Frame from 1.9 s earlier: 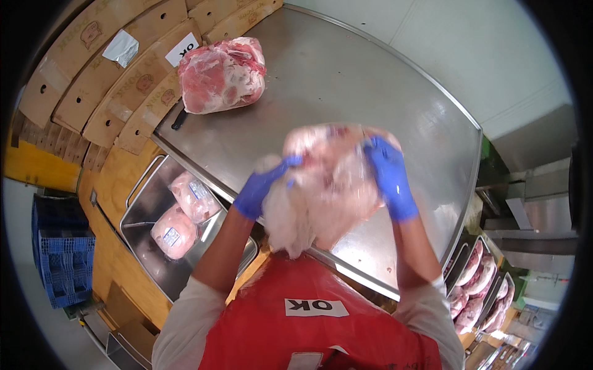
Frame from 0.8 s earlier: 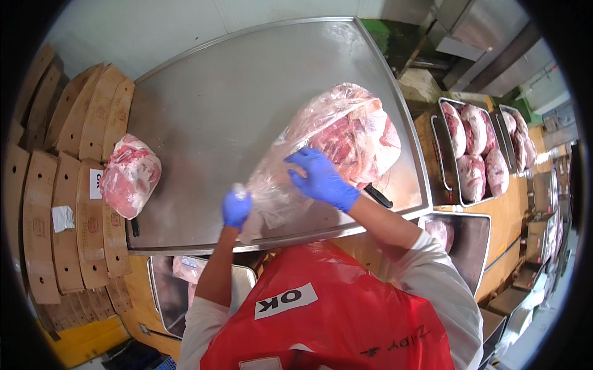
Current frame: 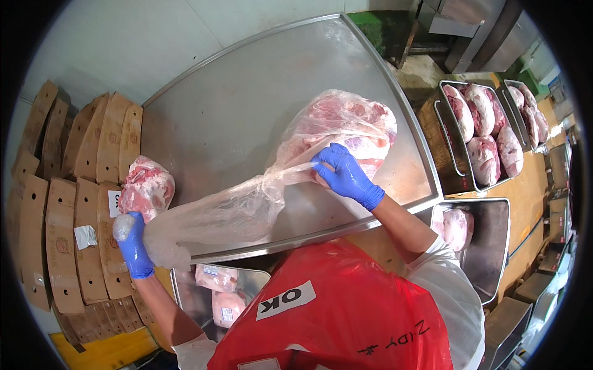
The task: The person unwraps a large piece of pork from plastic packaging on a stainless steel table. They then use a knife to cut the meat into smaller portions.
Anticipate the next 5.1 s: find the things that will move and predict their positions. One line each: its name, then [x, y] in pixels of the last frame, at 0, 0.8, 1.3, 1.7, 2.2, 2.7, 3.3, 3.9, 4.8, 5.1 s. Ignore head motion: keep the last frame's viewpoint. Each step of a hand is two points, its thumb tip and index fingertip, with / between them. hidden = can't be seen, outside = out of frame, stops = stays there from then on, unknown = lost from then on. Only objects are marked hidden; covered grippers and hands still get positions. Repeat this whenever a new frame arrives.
large piece of raw pork: [341, 137] [347, 144] [276, 189] [276, 189] [276, 189] [276, 189] [276, 189] [278, 181] [284, 177] [283, 175]
clear plastic wrapping: [255, 194] [270, 176] [272, 162] [255, 177] [256, 168] [247, 176] [253, 178] [245, 192] [250, 196] [257, 205]
large black-handled knife: [366, 187] [366, 187] [366, 187] [366, 187] [366, 187] [366, 187] [366, 187] [366, 187] [366, 187] [354, 179]
left hand: [138, 215]/[136, 213] [170, 212]/[165, 204] [302, 188]/[280, 164] [265, 191]/[257, 184] [238, 175]/[228, 165] [273, 169]/[270, 163] [268, 162]/[262, 166] [290, 171]/[272, 143] [285, 154]/[280, 157] [279, 148]/[275, 155]
right hand: [317, 168]/[315, 160] [320, 125]/[326, 129] [274, 145]/[280, 152] [264, 172]/[265, 166] [302, 168]/[302, 172] [290, 159]/[291, 161] [313, 167]/[312, 162] [297, 155]/[301, 156] [332, 110]/[329, 107] [366, 190]/[374, 178]

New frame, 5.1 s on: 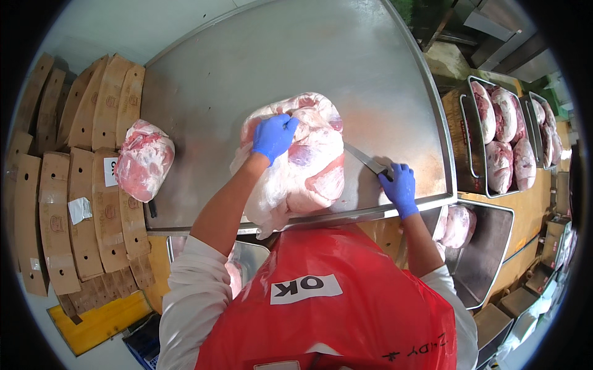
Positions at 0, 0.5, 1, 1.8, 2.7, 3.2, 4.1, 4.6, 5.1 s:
clear plastic wrapping: [264, 180] [279, 189] [284, 193] [286, 190] [301, 189] [296, 187] [274, 181] stops
large black-handled knife: [372, 165] [378, 172] [342, 162] [275, 123] [332, 168] [332, 174] [310, 117] [319, 100] [357, 151]
left hand: [295, 120]/[289, 127] [289, 117]/[262, 101] [293, 118]/[274, 101] [291, 127]/[278, 108] [304, 107]/[293, 93] [292, 96]/[295, 95] [280, 158]/[253, 140] [271, 144]/[252, 125] [266, 135]/[250, 116]
right hand: [382, 176]/[391, 165] [389, 195]/[397, 189] [396, 179]/[391, 156] [353, 122]/[349, 113] [356, 190]/[358, 171] [351, 199]/[355, 180] [390, 116]/[380, 107] [387, 106]/[380, 101] [375, 183]/[377, 166]

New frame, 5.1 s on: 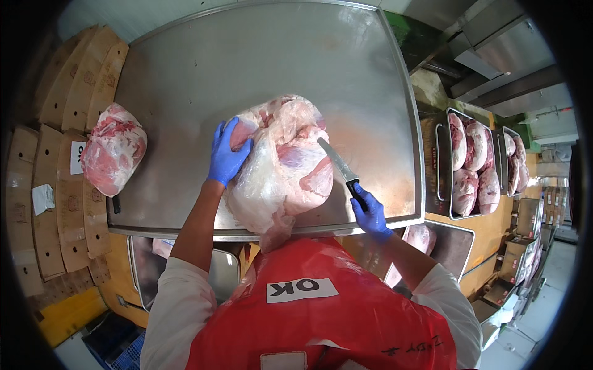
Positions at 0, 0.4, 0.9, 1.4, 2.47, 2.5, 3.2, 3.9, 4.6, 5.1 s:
clear plastic wrapping: [258, 190] [258, 190] [258, 190] [258, 190] [258, 190] [258, 190] [272, 190] [272, 198] [262, 197] [251, 197]
large black-handled knife: [345, 171] [333, 170] [330, 171] [353, 184] [334, 175] [331, 172] [337, 189] [343, 203] stops
left hand: [249, 142]/[235, 119] [245, 136]/[232, 114] [241, 142]/[226, 121] [246, 138]/[231, 117] [252, 133]/[234, 115] [252, 132]/[234, 114] [299, 106]/[294, 96] [245, 100]/[256, 102] [182, 163]/[171, 161] [243, 213]/[246, 206]
right hand: [352, 200]/[356, 185] [337, 199]/[344, 184] [334, 201]/[341, 186] [367, 215]/[369, 197] [345, 209]/[348, 191] [341, 210]/[345, 192] [350, 230]/[355, 211] [354, 238]/[360, 219] [358, 238]/[363, 218] [361, 237]/[365, 217]

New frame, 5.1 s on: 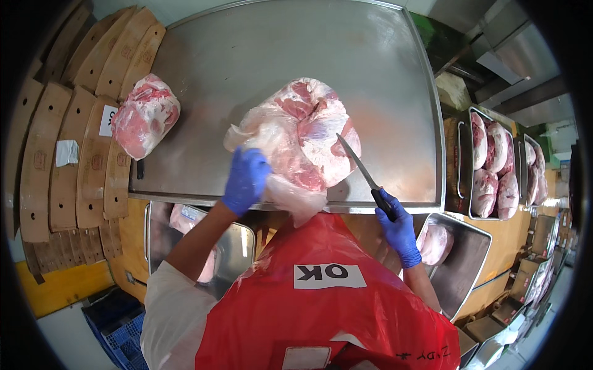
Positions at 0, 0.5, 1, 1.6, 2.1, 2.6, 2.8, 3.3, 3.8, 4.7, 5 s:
large piece of raw pork: [306, 136] [303, 138] [314, 142] [314, 139] [319, 141] [327, 144] [329, 146] [322, 142] [320, 141] [321, 139] [319, 136]
clear plastic wrapping: [273, 162] [261, 174] [256, 159] [254, 156] [251, 152] [253, 156] [254, 158] [250, 152] [250, 147] [252, 154] [252, 152]
large black-handled knife: [365, 174] [365, 168] [342, 122] [352, 154] [346, 151] [319, 132] [334, 142] [350, 169] [348, 168] [353, 172] [355, 174]
left hand: [264, 175]/[268, 168] [283, 115]/[263, 94] [289, 112]/[277, 95] [281, 107]/[279, 93] [285, 105]/[288, 93] [289, 112]/[289, 99] [288, 114]/[287, 101] [280, 109]/[283, 95] [280, 102]/[285, 91] [277, 111]/[280, 96] [273, 106]/[278, 93]
right hand: [378, 210]/[383, 191] [390, 206]/[390, 181] [376, 132]/[369, 120] [372, 187]/[370, 167] [382, 185]/[373, 162] [346, 136]/[350, 129] [366, 160]/[356, 138] [365, 202]/[362, 181] [380, 204]/[369, 182] [362, 203]/[361, 184] [374, 218]/[370, 194]

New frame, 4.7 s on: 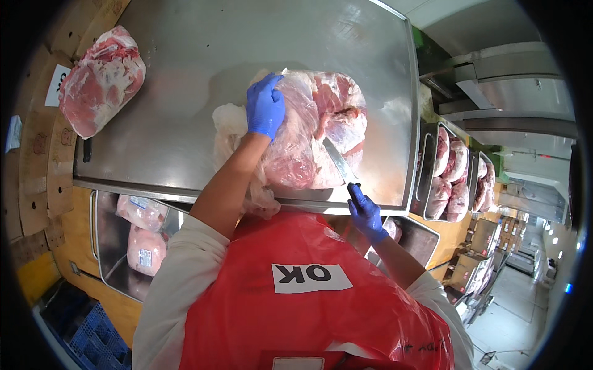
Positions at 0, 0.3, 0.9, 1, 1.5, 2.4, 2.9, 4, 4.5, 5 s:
clear plastic wrapping: [232, 137] [231, 136] [231, 139] [230, 139] [231, 135] [234, 134] [242, 124] [239, 127] [231, 135] [227, 137]
large black-handled knife: [344, 170] [354, 175] [368, 170] [367, 165] [355, 169] [325, 164] [323, 165] [318, 169] [355, 182] [360, 139]
left hand: [274, 92]/[281, 76] [270, 86]/[277, 72] [277, 91]/[285, 78] [277, 96]/[283, 81] [270, 90]/[280, 76] [290, 109]/[291, 96] [289, 108]/[291, 111] [288, 108]/[278, 116] [270, 116]/[260, 109] [265, 116]/[261, 106]
right hand: [349, 202]/[353, 183] [367, 218]/[368, 196] [402, 201]/[389, 183] [404, 196]/[391, 177] [383, 193]/[373, 180] [340, 191]/[339, 176] [336, 195]/[337, 179] [331, 202]/[333, 184] [376, 221]/[376, 200] [400, 159]/[390, 145]

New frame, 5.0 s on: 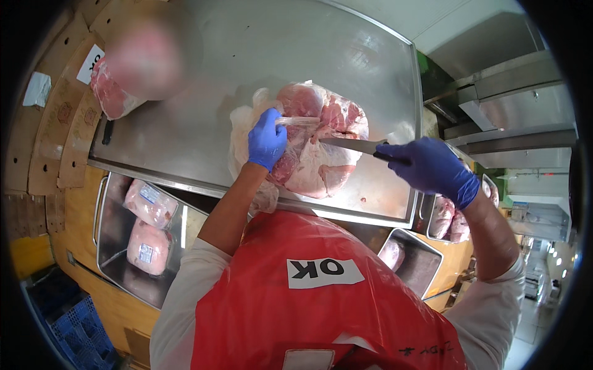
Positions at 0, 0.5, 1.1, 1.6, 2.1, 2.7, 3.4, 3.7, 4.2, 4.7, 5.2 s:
large piece of raw pork: [315, 139] [316, 136] [311, 133] [321, 138] [326, 145] [323, 128] [316, 139] [315, 136] [315, 134] [319, 131] [324, 135]
clear plastic wrapping: [245, 139] [243, 138] [244, 139] [249, 126] [254, 127] [262, 142] [289, 88] [343, 82] [295, 88] [298, 91] [291, 96]
large black-handled knife: [361, 146] [354, 163] [330, 165] [358, 191] [375, 158] [375, 198] [366, 221] [381, 201] [383, 182] [394, 199] [380, 170]
left hand: [280, 124]/[278, 115] [276, 119]/[276, 114] [273, 98]/[276, 94] [318, 142]/[311, 120] [320, 162]/[323, 131] [318, 121]/[310, 95] [353, 107]/[350, 94] [328, 71]/[323, 70] [275, 96]/[275, 106] [317, 102]/[287, 85] [324, 103]/[298, 85]
right hand: [395, 165]/[387, 153] [375, 192]/[368, 173] [337, 201]/[341, 181] [356, 230]/[366, 212] [378, 190]/[384, 172] [375, 228]/[381, 211] [370, 256]/[375, 237] [378, 231]/[385, 215] [386, 209]/[388, 192] [403, 234]/[406, 214] [402, 204]/[398, 184]

